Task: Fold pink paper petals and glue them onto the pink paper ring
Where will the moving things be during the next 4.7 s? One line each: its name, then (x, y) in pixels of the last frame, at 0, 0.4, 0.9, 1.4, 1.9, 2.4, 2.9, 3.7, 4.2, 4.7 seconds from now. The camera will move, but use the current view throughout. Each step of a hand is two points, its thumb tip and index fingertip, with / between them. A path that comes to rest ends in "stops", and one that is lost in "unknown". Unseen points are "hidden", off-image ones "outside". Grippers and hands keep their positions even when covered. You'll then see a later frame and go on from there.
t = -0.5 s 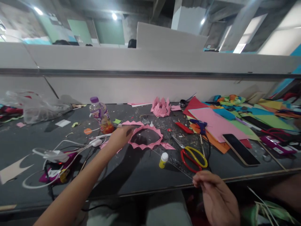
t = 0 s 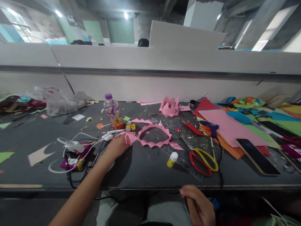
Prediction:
small pink paper square: (130, 138) (127, 141) (149, 171) (146, 167) (148, 166) (148, 165) (148, 166) (149, 168) (145, 167) (144, 168)
left hand: (129, 144)/(127, 137) (123, 146)/(127, 144) (148, 165)/(148, 168) (144, 165)/(143, 168) (147, 170)/(147, 162) (148, 169)/(149, 164) (147, 169)/(149, 166) (146, 170)/(146, 173) (142, 168)/(143, 167) (139, 173)/(141, 168)
right hand: (187, 197)/(181, 197) (184, 193)/(178, 195) (160, 188)/(159, 173) (154, 175)/(152, 174) (153, 165)/(157, 157) (152, 165)/(154, 163) (153, 165)/(154, 163) (152, 166)/(153, 165) (149, 165)/(149, 167) (144, 174)/(143, 175)

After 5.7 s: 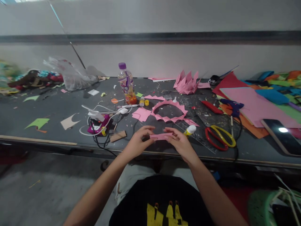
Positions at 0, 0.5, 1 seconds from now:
left hand: (155, 139)/(154, 139) (162, 138)/(154, 124) (164, 137)/(160, 143)
right hand: (164, 137)/(164, 129) (168, 136)/(167, 135) (168, 136)/(165, 136)

